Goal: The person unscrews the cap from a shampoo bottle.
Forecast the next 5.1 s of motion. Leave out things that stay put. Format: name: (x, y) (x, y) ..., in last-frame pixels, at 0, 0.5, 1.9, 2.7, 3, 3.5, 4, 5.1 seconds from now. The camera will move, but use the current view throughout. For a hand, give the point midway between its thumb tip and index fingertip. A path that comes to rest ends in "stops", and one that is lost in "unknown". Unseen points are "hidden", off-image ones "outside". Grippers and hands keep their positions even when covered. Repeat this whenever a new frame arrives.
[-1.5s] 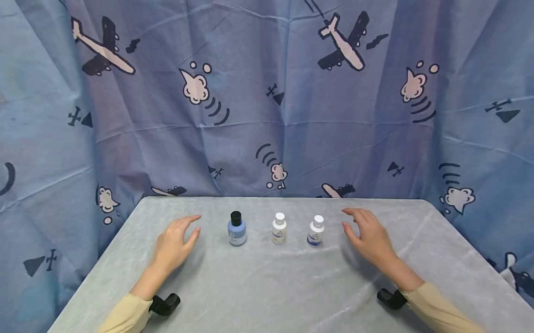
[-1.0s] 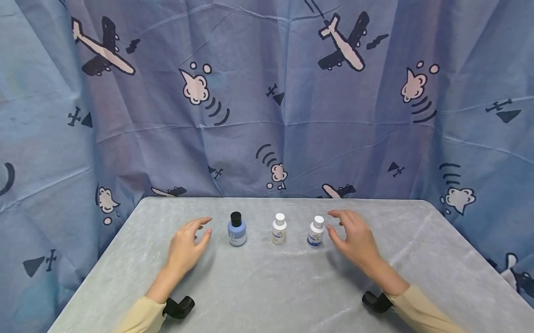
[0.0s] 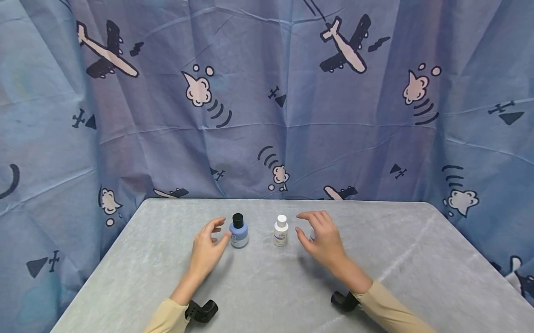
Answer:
black bottle cap: (238, 220) (238, 220) (238, 220) (240, 222) (244, 222) stops
left hand: (237, 224) (240, 225) (247, 230) (252, 231) stops
right hand: (306, 222) (290, 225) (265, 219) (258, 217) (256, 217) (253, 215) (254, 216) (252, 219)

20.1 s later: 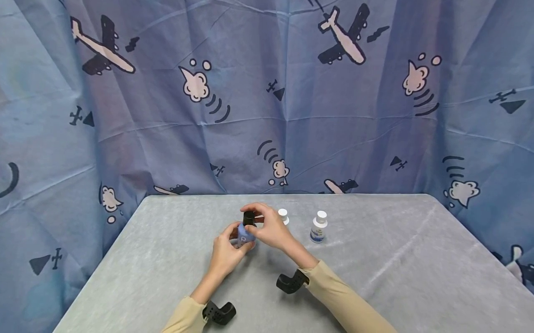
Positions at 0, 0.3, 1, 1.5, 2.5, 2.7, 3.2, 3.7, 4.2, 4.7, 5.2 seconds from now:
blue shampoo bottle: (246, 234) (246, 233) (246, 233) (245, 233) (241, 230) (239, 228) (235, 226) stops
black bottle cap: (249, 218) (249, 218) (249, 217) (249, 217) (251, 215) (252, 215) (250, 217) (250, 221) (251, 224) (251, 229) (251, 232)
left hand: (258, 231) (258, 231) (257, 230) (257, 231) (252, 227) (250, 226) (246, 224) (243, 223) (242, 223) (238, 225) (237, 228)
right hand: (252, 218) (252, 218) (254, 217) (254, 217) (258, 215) (258, 215) (256, 217) (256, 221) (257, 225) (259, 229) (259, 231)

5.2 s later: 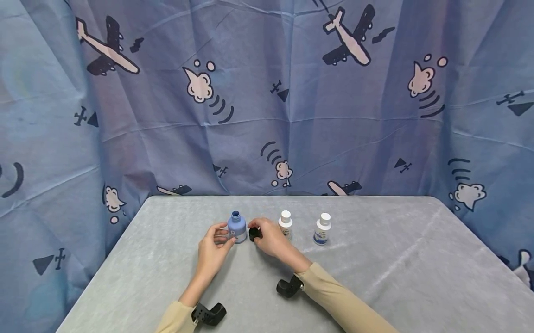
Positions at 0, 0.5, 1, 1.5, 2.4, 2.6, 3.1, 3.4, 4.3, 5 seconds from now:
small white bottle with pale label: (285, 224) (285, 224) (285, 224) (285, 224) (285, 224) (285, 224) (291, 225) (293, 224) stops
left hand: (240, 230) (239, 234) (251, 241) (264, 243) (286, 231) (288, 228) (294, 225) stops
right hand: (262, 233) (265, 235) (272, 240) (287, 242) (303, 225) (301, 223) (298, 219) (299, 218) (295, 215) (294, 216)

